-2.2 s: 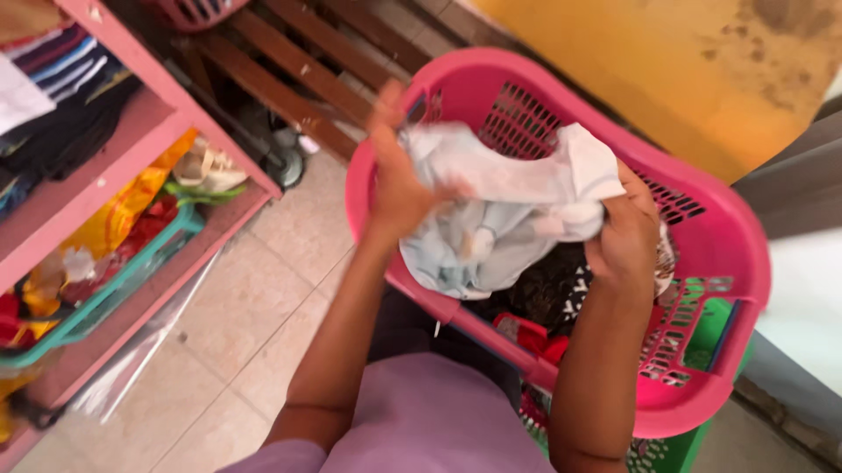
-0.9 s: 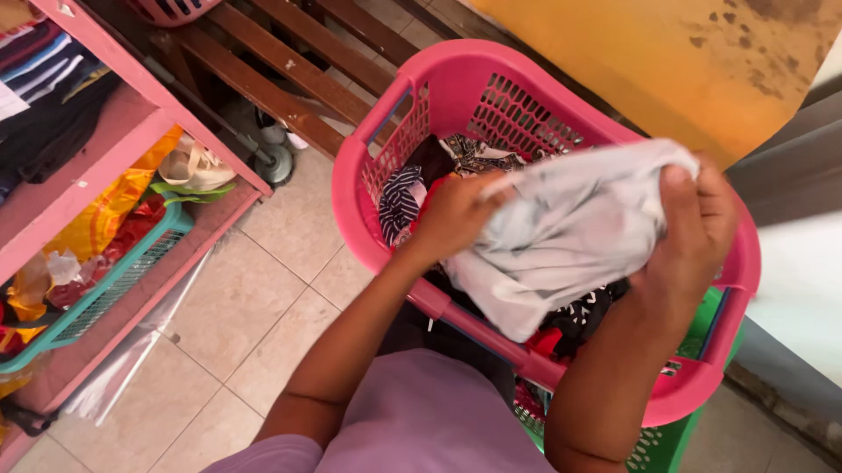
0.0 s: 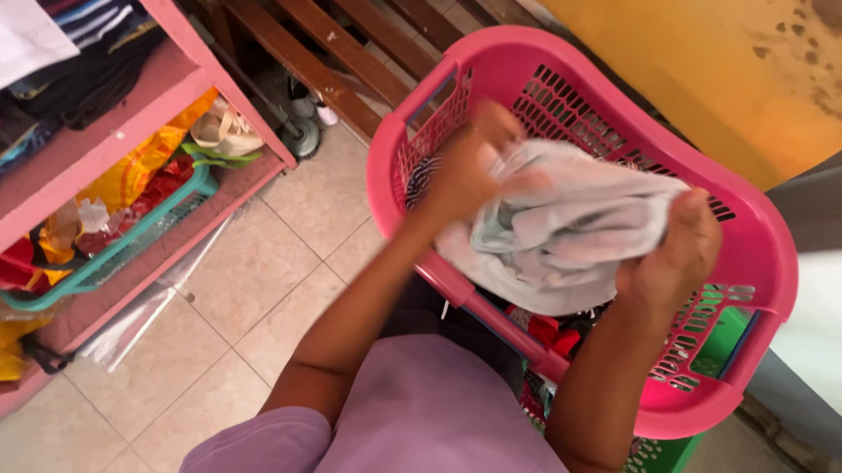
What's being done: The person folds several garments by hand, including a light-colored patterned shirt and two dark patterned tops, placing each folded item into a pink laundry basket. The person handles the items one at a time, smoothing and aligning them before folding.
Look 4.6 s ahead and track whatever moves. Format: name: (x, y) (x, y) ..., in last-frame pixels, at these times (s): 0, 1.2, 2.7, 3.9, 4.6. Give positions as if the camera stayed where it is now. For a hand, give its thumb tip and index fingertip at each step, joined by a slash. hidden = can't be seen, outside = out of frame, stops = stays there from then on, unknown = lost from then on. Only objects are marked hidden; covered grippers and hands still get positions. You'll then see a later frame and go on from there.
pale blue patterned garment: (559, 221) (536, 166) (535, 187) (634, 170) (544, 148)
left hand: (538, 175)/(515, 142) (437, 92)/(456, 52) (505, 162)/(514, 149) (490, 170)/(489, 169) (432, 111)/(457, 70)
right hand: (711, 201)/(667, 203) (599, 198)/(629, 168) (656, 145)/(683, 145) unknown

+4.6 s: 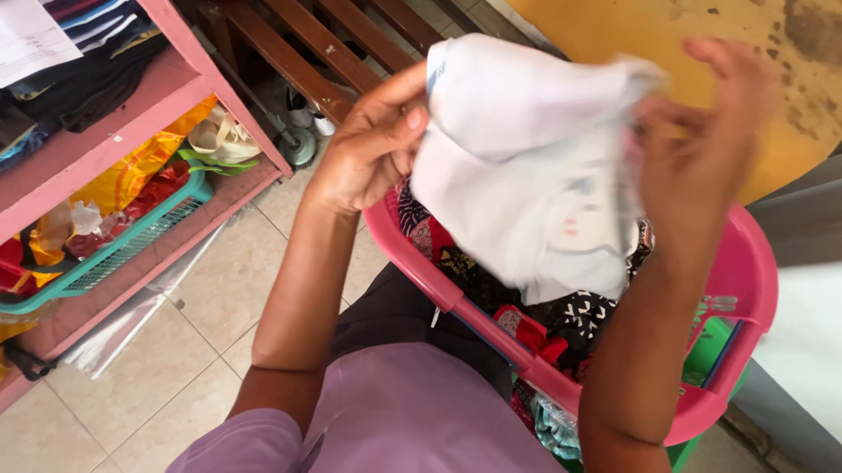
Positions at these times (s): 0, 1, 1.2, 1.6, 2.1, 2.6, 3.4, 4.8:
pale blue patterned garment: (529, 160) (631, 130) (648, 121) (520, 211) (536, 207) (526, 226) (541, 203) (494, 235)
left hand: (426, 124)/(449, 88) (471, 32)/(463, 28) (486, 9)/(456, 3) (433, 182)/(429, 170) (484, 192)/(489, 160) (502, 191)/(516, 148) (512, 154)/(518, 138) (503, 214)/(518, 180)
right hand: (648, 117)/(687, 64) outside (794, 118)/(779, 106) (595, 201)/(626, 176) (577, 203)/(572, 169) (530, 230)/(552, 181) (492, 222)/(519, 190) (527, 233)/(526, 215)

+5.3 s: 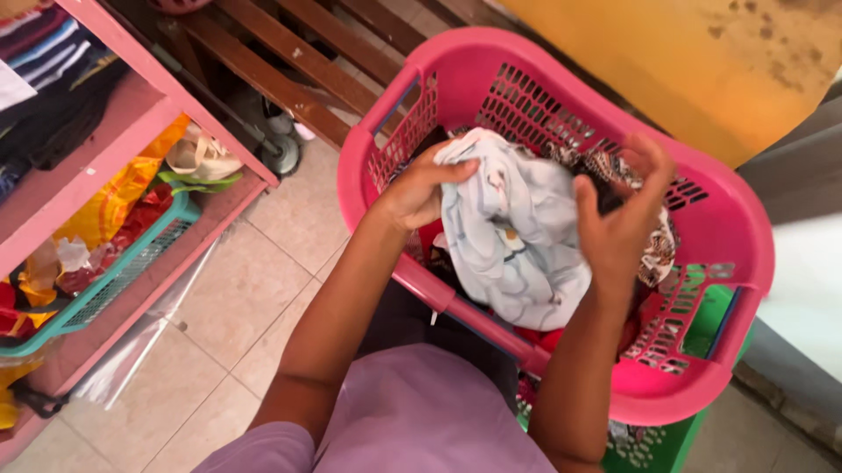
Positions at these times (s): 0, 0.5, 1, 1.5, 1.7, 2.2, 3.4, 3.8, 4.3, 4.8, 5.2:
pale blue patterned garment: (513, 230) (518, 220) (546, 191) (502, 153) (524, 180) (510, 210) (574, 197) (567, 221) (559, 216) (479, 187) (484, 222)
left hand: (477, 168)/(496, 150) (481, 124)/(454, 83) (450, 118)/(480, 123) (442, 18)/(465, 23) (475, 100)/(468, 83) (461, 119)/(471, 121) (473, 129)/(479, 126) (545, 194)/(546, 162) (464, 164)/(478, 158) (360, 78)/(386, 81) (457, 146)/(486, 121)
right hand: (580, 179)/(635, 143) (597, 192)/(583, 157) (659, 150)/(663, 167) (602, 169)/(605, 151) (645, 164)/(631, 152) (560, 198)/(610, 159) (791, 175)/(744, 169) (782, 202)/(728, 158) (788, 196)/(840, 179) (588, 196)/(589, 196) (552, 237)/(591, 170)

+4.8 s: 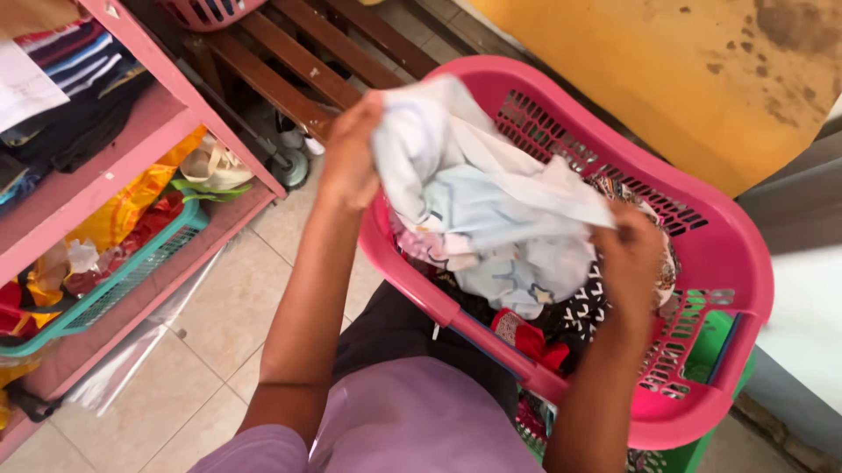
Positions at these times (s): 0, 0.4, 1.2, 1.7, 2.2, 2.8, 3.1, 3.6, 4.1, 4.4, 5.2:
pale blue patterned garment: (487, 204) (490, 237) (483, 243) (470, 275) (449, 282) (546, 194) (487, 227) (505, 204) (480, 213) (495, 243) (527, 204)
large pink laundry basket: (563, 255) (563, 255) (562, 251) (549, 250) (523, 244) stops
left hand: (378, 95)/(402, 99) (468, 163)/(497, 141) (388, 210)/(390, 169) (361, 253)/(360, 197) (334, 288)/(330, 236) (376, 157)/(389, 123) (463, 207)/(456, 167) (441, 202)/(451, 172) (454, 181)/(447, 130) (489, 226)/(476, 192) (396, 171)/(390, 145)
right hand: (592, 216)/(592, 216) (556, 254)/(596, 191) (575, 288)/(572, 274) (585, 356)/(586, 336) (569, 327)/(567, 308) (743, 176)/(777, 148) (498, 228)/(488, 202) (606, 150)/(644, 150) (556, 200)/(542, 208) (549, 164)/(546, 179) (722, 190)/(696, 197)

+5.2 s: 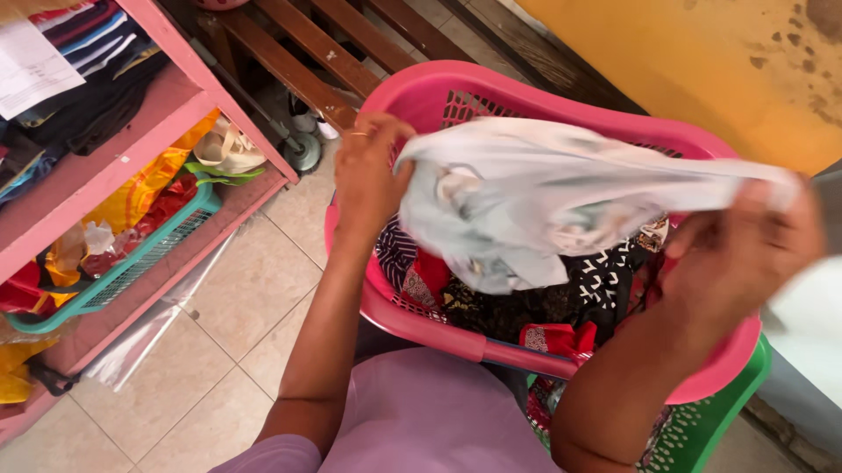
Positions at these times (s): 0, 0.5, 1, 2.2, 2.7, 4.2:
pale blue patterned garment: (546, 194) (527, 187) (606, 168) (559, 196) (483, 197) (526, 164)
left hand: (414, 158)/(408, 132) (492, 163)/(504, 168) (476, 202)/(472, 155) (510, 234)/(513, 193) (516, 198)/(501, 173) (505, 156)/(518, 12)
right hand: (752, 184)/(723, 190) (524, 223)/(559, 177) (752, 140)/(750, 116) (692, 141)/(658, 151) (548, 202)/(556, 160) (670, 145)/(661, 141)

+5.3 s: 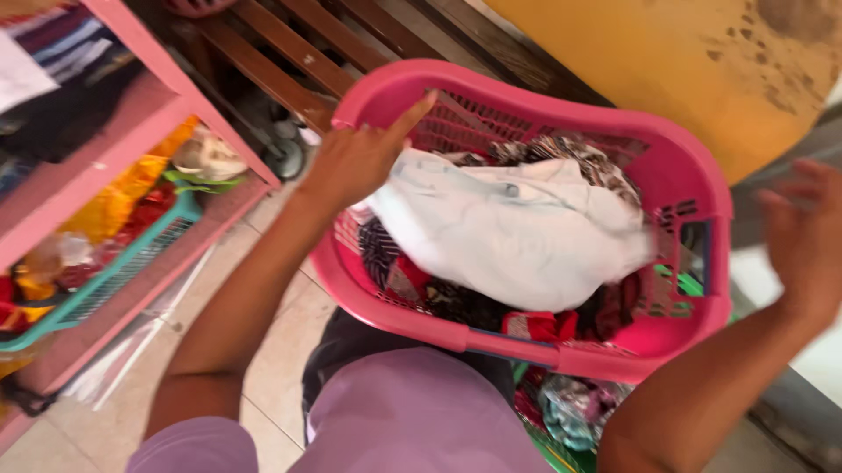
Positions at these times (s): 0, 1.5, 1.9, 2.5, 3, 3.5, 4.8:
pale blue patterned garment: (507, 230) (498, 227) (553, 208) (523, 195) (502, 205) (566, 163) (488, 225)
left hand: (398, 160)/(408, 115) (495, 212)/(538, 156) (477, 204)/(491, 161) (487, 171)/(494, 117) (462, 138)/(489, 92) (486, 204)/(472, 150) (442, 172)/(463, 143)

